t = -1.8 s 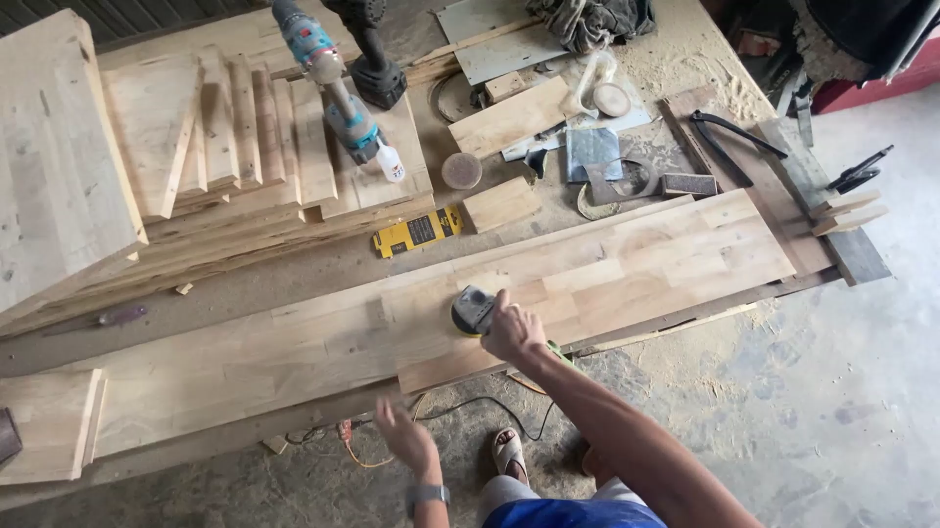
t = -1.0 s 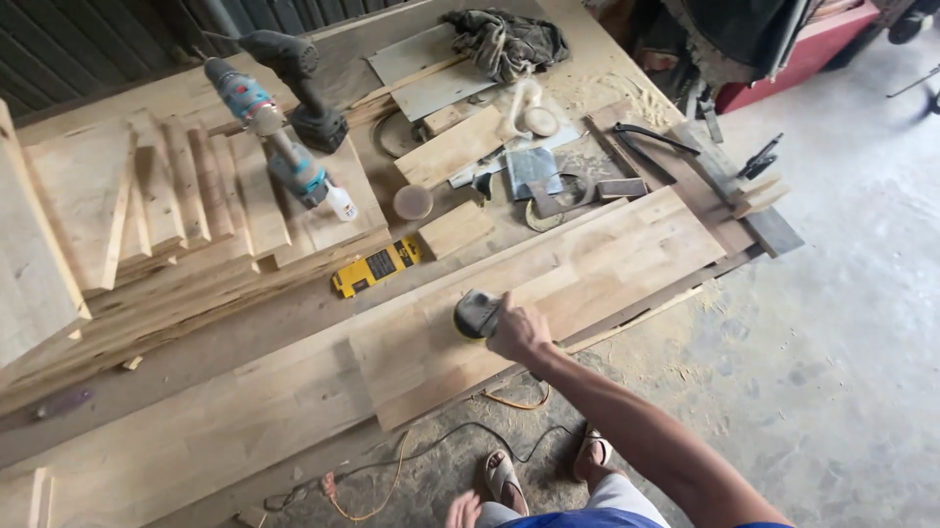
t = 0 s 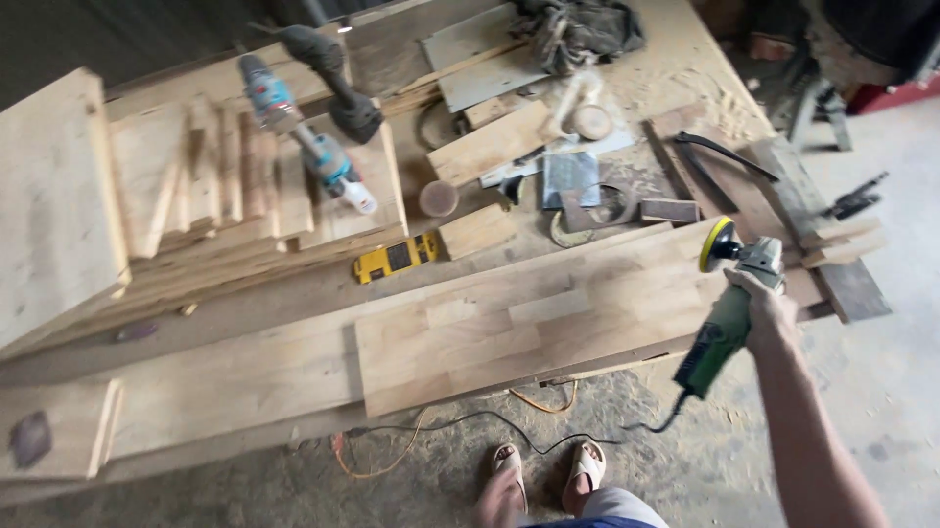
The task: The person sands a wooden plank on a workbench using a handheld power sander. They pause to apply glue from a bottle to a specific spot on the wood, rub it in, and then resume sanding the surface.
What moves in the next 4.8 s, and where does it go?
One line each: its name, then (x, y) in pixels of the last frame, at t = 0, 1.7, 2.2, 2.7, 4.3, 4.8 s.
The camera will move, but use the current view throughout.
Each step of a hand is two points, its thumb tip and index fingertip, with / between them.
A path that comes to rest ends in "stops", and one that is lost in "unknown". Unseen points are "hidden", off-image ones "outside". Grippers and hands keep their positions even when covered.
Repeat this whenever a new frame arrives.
green power sander with yellow disc: (730, 309) (240, 374) (251, 365) stops
finger-jointed wooden plank: (536, 317) (536, 317) (545, 338) (544, 366) (495, 315) (500, 339)

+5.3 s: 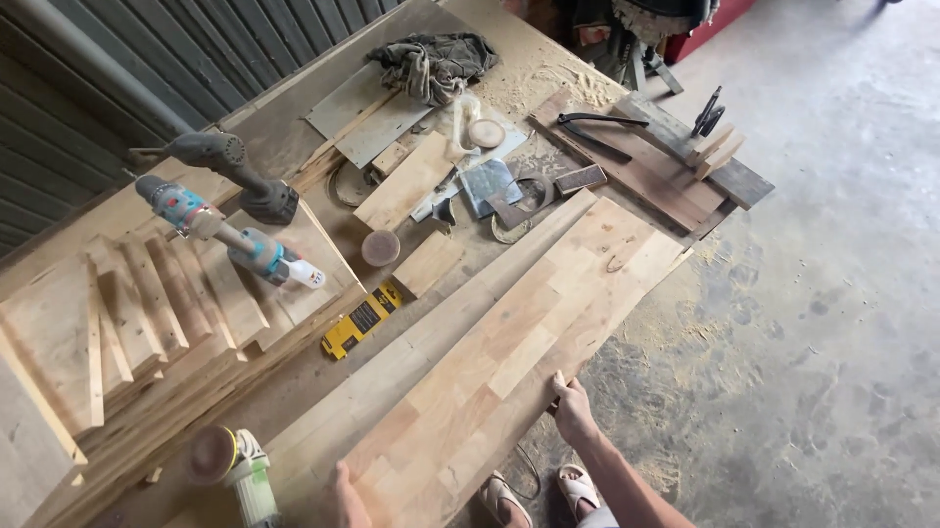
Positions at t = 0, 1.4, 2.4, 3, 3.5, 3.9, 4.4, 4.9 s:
green power sander with yellow disc: (251, 491) (335, 453) (864, 385) (798, 300) (783, 259) (762, 241) (757, 221) (756, 221)
finger-jointed wooden plank: (517, 359) (522, 300) stops
left hand: (339, 458)/(340, 470) (414, 465)/(400, 472) (746, 434)/(756, 436) (706, 366)/(712, 369) (681, 337)/(694, 332) (706, 323)/(701, 326) (711, 314)/(711, 324) (700, 296)/(702, 301)
right hand: (556, 371)/(550, 375) (455, 419)/(464, 417) (846, 346)/(792, 296) (812, 299)/(771, 269) (769, 260)/(738, 244) (750, 235)/(723, 229) (778, 228)/(739, 208) (774, 224)/(746, 211)

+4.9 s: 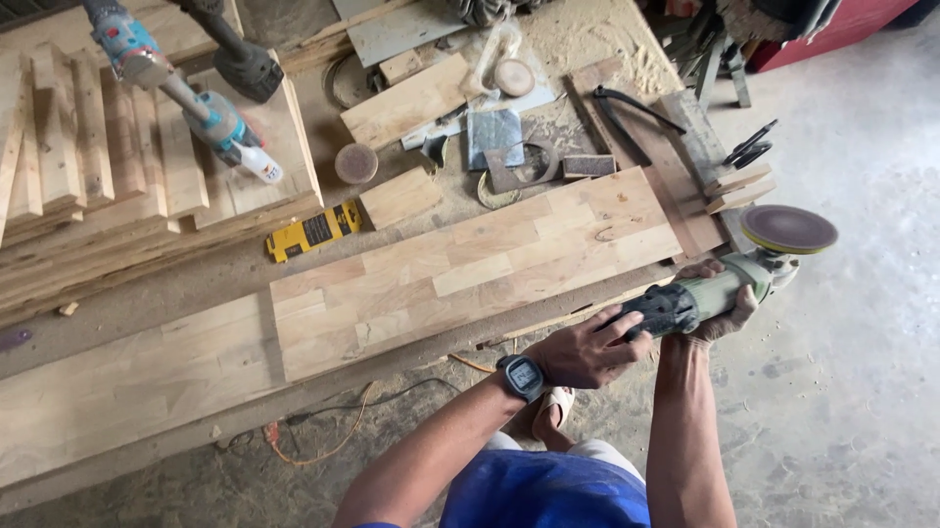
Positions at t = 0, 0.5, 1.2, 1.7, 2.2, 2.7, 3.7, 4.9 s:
green power sander with yellow disc: (712, 295) (715, 295) (664, 228) (656, 213) (667, 210) (677, 225) (697, 229) (642, 269)
left hand: (631, 342)/(632, 347) (497, 342)/(505, 303) (483, 333)/(469, 267) (485, 332)/(470, 267) (485, 333)/(471, 267) (485, 330)/(470, 267) (484, 329)/(471, 268) (478, 311)/(463, 265)
right hand: (746, 291)/(728, 266) (736, 280)/(720, 266) (646, 228)/(691, 203) (634, 211)/(671, 187) (647, 209)/(686, 185) (654, 226)/(694, 202) (675, 226)/(716, 206) (628, 275)/(655, 249)

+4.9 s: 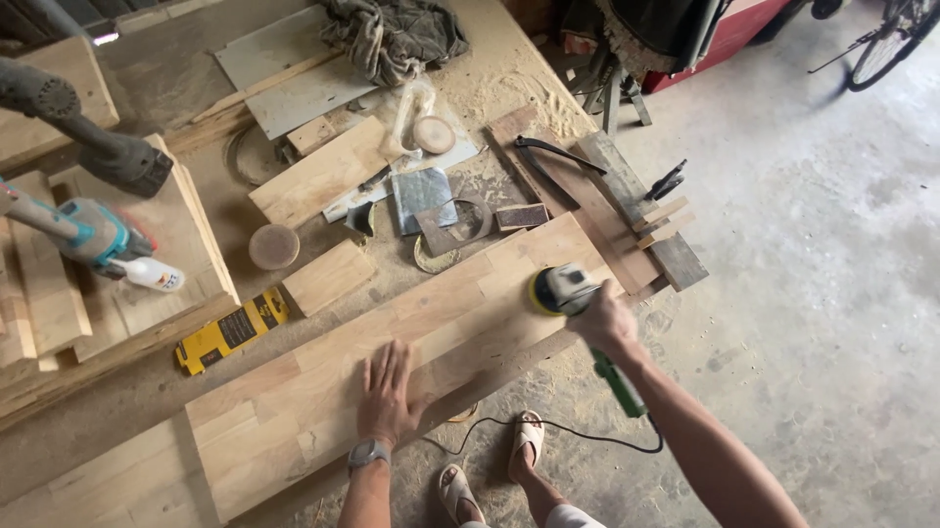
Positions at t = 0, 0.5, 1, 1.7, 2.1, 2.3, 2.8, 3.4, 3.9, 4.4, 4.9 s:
green power sander with yellow disc: (590, 326) (624, 301) (571, 328) (598, 319) (475, 382) (434, 412) (343, 420) (278, 398) (272, 406) stops
left hand: (431, 392)/(408, 344) (366, 366)/(326, 353) (358, 366)/(324, 351) (377, 382)/(360, 361) (459, 479)/(435, 439) (410, 520)/(394, 485) (369, 505)/(338, 470) (278, 462)/(252, 431) (334, 513)/(329, 514) outside outside
right hand: (577, 328)/(598, 298) (609, 302)/(638, 270) (560, 330)/(577, 301) (581, 309)/(609, 294) (469, 343)/(469, 347) (431, 375)/(426, 382) (362, 431)/(349, 431) (633, 493)/(615, 482) (587, 496)/(568, 491) outside outside

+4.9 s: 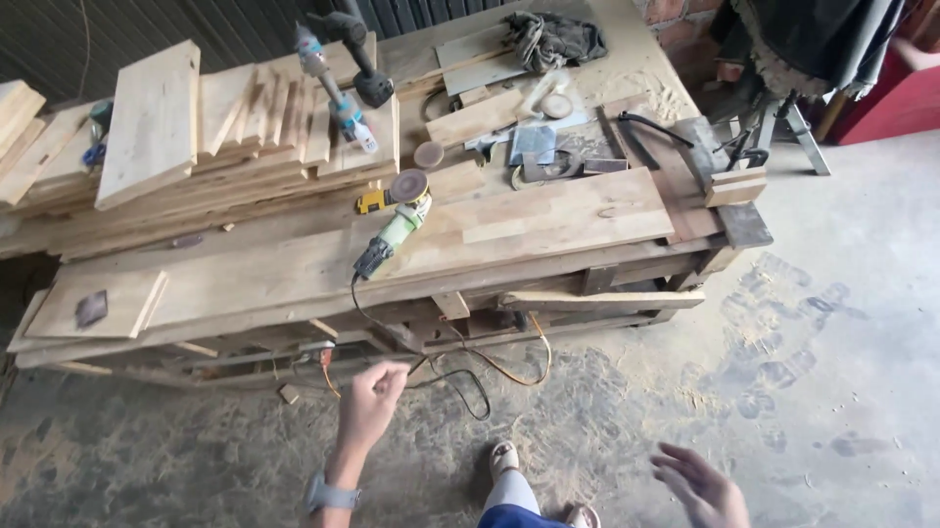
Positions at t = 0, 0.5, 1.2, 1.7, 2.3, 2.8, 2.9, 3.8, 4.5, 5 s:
left hand: (407, 376)/(415, 372) (567, 277)/(576, 279) (654, 128)/(655, 131) (654, 122)/(655, 125) (626, 209)/(622, 212) (623, 216)/(614, 196) (624, 217)/(609, 182) (632, 211)/(608, 175) (628, 209)/(606, 177) (623, 207)/(607, 178)
right hand: (659, 472)/(655, 449) (625, 352)/(626, 343) (715, 237)/(711, 231) (707, 238)/(707, 234) (702, 238)/(702, 232) stops

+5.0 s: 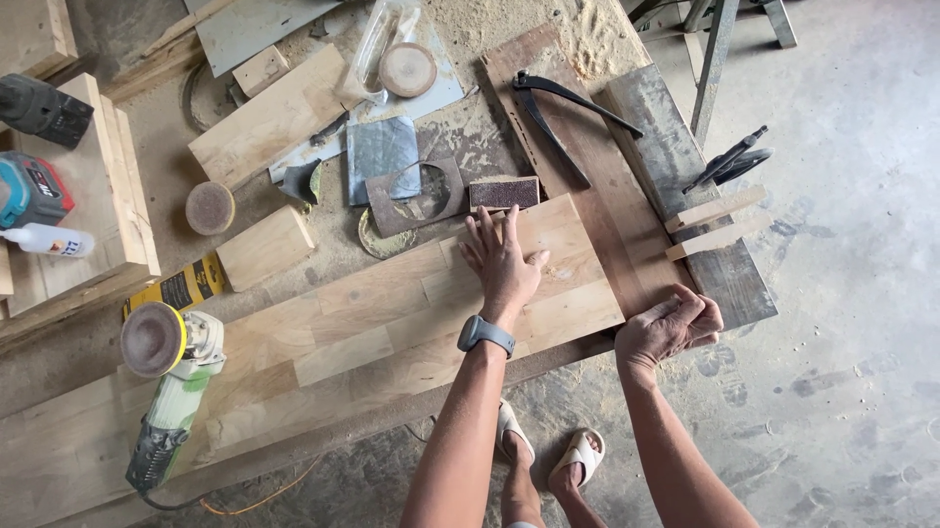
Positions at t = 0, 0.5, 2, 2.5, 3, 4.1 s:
small white glue bottle: (53, 241) (53, 241) (53, 241) (53, 241) (71, 214) (638, 292)
left hand: (547, 255)/(514, 206) (492, 278)/(504, 244) (392, 324)/(352, 293) (81, 343)/(124, 343) (103, 217)/(75, 216) (375, 338)/(342, 305)

